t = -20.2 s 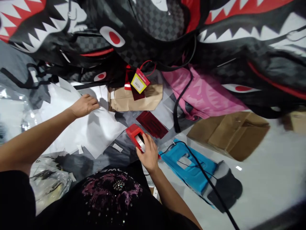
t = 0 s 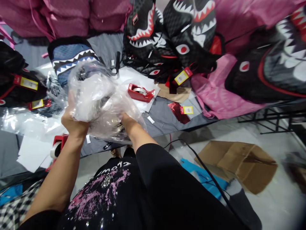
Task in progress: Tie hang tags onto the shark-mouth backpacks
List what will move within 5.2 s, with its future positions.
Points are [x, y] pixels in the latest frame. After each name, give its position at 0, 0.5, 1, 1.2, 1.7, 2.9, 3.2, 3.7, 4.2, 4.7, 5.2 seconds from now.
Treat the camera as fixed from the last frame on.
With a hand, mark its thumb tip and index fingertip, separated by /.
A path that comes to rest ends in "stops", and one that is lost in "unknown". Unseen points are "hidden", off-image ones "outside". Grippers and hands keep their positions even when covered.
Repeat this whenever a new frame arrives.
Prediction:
crumpled clear plastic bag: [103, 102] [115, 113] [117, 118] [121, 117] stops
thin red tag string: hidden [172, 178] [244, 183] [274, 180] [293, 163] outside [302, 136] [287, 140] [255, 135] [250, 137] [231, 131]
left hand: [90, 106]/[76, 94] [114, 118]/[119, 108] [136, 120]/[133, 108] [228, 138]/[212, 133] [305, 153]/[283, 146] [278, 134]/[269, 134] [273, 134]/[261, 135] [269, 135]/[256, 134] [286, 129]/[277, 128] [269, 126]/[269, 129] [228, 137]/[220, 137]

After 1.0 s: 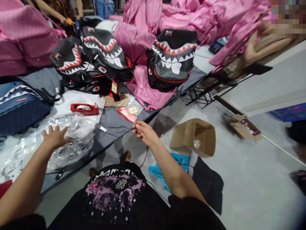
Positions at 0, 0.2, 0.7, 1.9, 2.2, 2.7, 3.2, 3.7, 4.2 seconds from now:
crumpled clear plastic bag: [60, 141] [66, 138] stops
thin red tag string: [145, 153] [158, 143] [162, 127] [163, 107] [160, 109] [156, 114] [146, 116] stops
left hand: [75, 136]/[71, 126] [124, 125]/[123, 125] [161, 119]/[159, 118] [149, 112]/[148, 114] [148, 113]/[147, 115] [148, 114]/[147, 116] [149, 108]/[148, 109] [145, 109]/[148, 110] [147, 123]/[145, 125]
right hand: [134, 125]/[135, 123] [149, 117]/[149, 116] [164, 111]/[164, 112] [154, 109]/[153, 109] [166, 103]/[162, 104] [166, 102]/[162, 103] [159, 108]/[158, 109] [149, 110]/[145, 113] [146, 116]/[144, 116]

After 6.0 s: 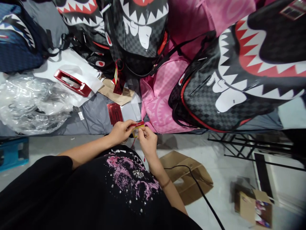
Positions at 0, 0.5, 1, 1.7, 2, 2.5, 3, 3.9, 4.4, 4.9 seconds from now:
thin red tag string: [135, 138] [134, 140] [132, 141] [130, 140] [130, 138] [132, 135] [131, 136] [136, 131] [149, 137] [152, 145]
red hang tag with yellow label: [139, 129] [137, 132] [138, 132] [133, 134] [135, 140] [138, 139] [138, 143] [154, 144] [151, 154] [150, 164]
shiny dark red hang card: [115, 114] [115, 114] [115, 114] [115, 114] [115, 114] [118, 115] [119, 114] [133, 119] [136, 129] [137, 129]
left hand: [133, 128]/[137, 125] [133, 130]/[135, 129] [136, 133]/[137, 132] [134, 132]/[133, 135] [117, 113]/[114, 108] [114, 108]/[113, 107] [114, 106]/[112, 107] [139, 117]/[133, 106] [131, 115]/[138, 113] [130, 117]/[135, 113]
right hand: [139, 129]/[137, 130] [139, 132]/[137, 133] [137, 135]/[137, 139] [134, 138]/[132, 137] [136, 136]/[134, 136] [138, 134]/[136, 134] [138, 133]/[136, 133] [134, 138]/[129, 135] [153, 137]/[151, 133] [153, 143]/[150, 143]

